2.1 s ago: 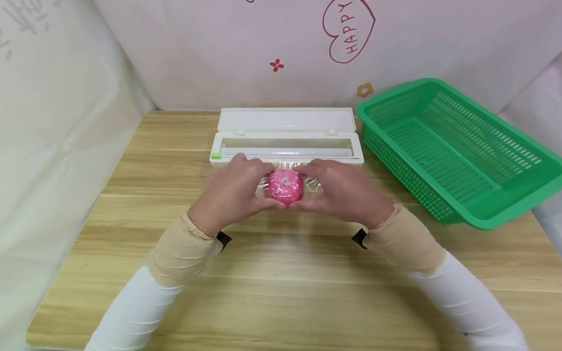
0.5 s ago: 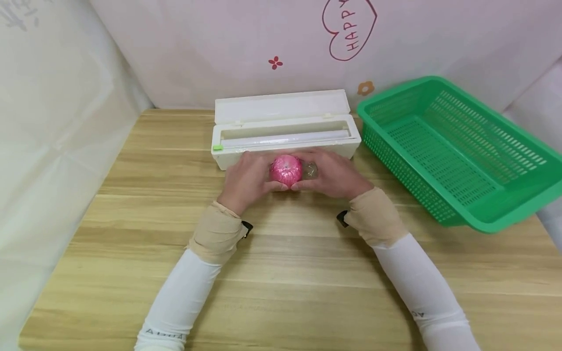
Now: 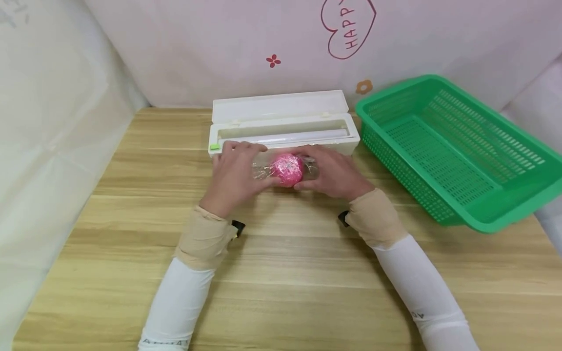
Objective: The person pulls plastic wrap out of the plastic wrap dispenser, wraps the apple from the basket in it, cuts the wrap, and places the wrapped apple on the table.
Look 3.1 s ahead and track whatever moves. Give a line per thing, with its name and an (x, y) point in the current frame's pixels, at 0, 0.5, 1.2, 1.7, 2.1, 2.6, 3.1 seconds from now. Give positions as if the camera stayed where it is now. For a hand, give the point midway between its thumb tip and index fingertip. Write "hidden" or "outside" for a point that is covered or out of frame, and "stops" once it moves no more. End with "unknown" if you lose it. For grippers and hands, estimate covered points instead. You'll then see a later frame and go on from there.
pink apple: (287, 169) (283, 171) (268, 179) stops
clear plastic wrap sheet: (285, 169) (276, 173) (244, 178) stops
left hand: (277, 164) (228, 142) (242, 148) (236, 143) stops
right hand: (298, 171) (302, 172) (289, 164) (224, 146) (224, 151) (231, 149) unknown

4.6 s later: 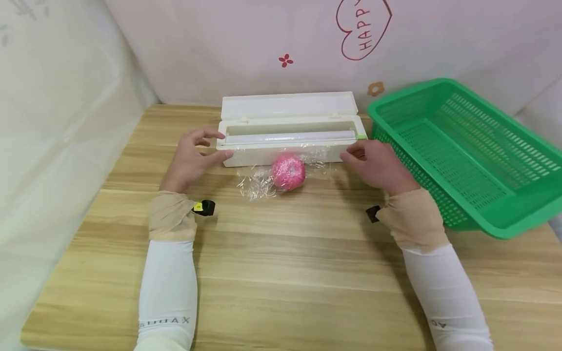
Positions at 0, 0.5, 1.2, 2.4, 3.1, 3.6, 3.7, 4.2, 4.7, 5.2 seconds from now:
pink apple: (288, 172) (288, 172) (293, 184) (300, 184) (303, 180) (295, 166) (292, 163) (291, 159) (292, 151) (312, 161)
clear plastic wrap sheet: (284, 174) (284, 174) (289, 193) (309, 183) (320, 178) (318, 161) (316, 158) (318, 154) (320, 150) (337, 161)
left hand: (235, 145) (244, 170) (297, 185) (293, 178) (308, 181) (299, 168) (297, 164) (296, 158) (296, 151) (311, 158)
right hand: (347, 156) (328, 158) (309, 180) (338, 170) (341, 158) (345, 150) (349, 144) (347, 145) (356, 123) (356, 134)

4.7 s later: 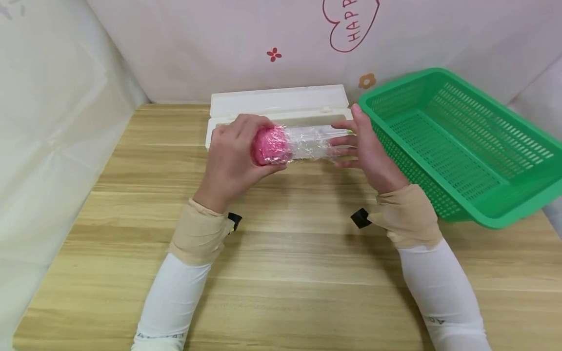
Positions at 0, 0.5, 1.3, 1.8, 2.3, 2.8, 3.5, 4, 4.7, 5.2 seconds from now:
pink apple: (271, 145) (288, 154) (298, 161) (300, 156) (306, 157) (312, 161) (317, 166) (317, 165) (314, 156) (316, 151)
clear plastic wrap sheet: (299, 143) (309, 153) (316, 158) (323, 150) (324, 153) (323, 158) (325, 167) (324, 167) (319, 158) (319, 154)
left hand: (284, 147) (298, 153) (309, 163) (313, 154) (318, 154) (322, 158) (325, 164) (322, 162) (321, 157) (326, 152)
right hand: (344, 116) (344, 127) (360, 121) (372, 117) (361, 119) (341, 126) (311, 132) unknown

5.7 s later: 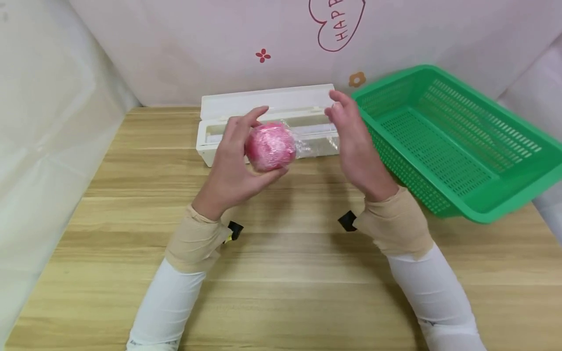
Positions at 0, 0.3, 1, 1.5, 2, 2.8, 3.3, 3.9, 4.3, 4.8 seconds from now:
pink apple: (270, 146) (269, 141) (268, 140) (281, 146) (294, 152) (303, 157) (305, 157) (303, 159) (293, 159) (269, 145)
clear plastic wrap sheet: (290, 145) (299, 142) (296, 142) (305, 145) (310, 149) (311, 157) (309, 158) (306, 160) (294, 158) (270, 145)
left hand: (286, 145) (281, 145) (279, 144) (291, 147) (304, 153) (310, 158) (313, 157) (306, 156) (302, 159) (282, 141)
right hand: (333, 99) (333, 113) (322, 130) (334, 115) (338, 122) (335, 124) (328, 128) (322, 136) (315, 154) (313, 125)

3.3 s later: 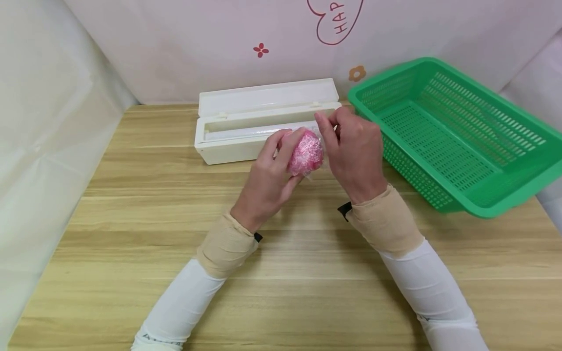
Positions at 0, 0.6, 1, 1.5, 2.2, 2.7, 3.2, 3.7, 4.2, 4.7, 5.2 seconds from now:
pink apple: (303, 152) (302, 154) (291, 154) (266, 140) (285, 154) (294, 166) (293, 151) (274, 162) (283, 176) (281, 174) (277, 160)
clear plastic wrap sheet: (307, 153) (304, 155) (291, 152) (268, 140) (285, 152) (294, 166) (293, 151) (275, 162) (284, 176) (281, 174) (277, 158)
left hand: (311, 152) (305, 151) (301, 154) (280, 136) (297, 149) (302, 158) (290, 131) (286, 138) (287, 148) (281, 157) (268, 123)
right hand: (327, 122) (320, 130) (313, 149) (310, 118) (286, 140) (293, 132) (304, 125) (299, 117) (284, 138) (283, 148) (277, 152)

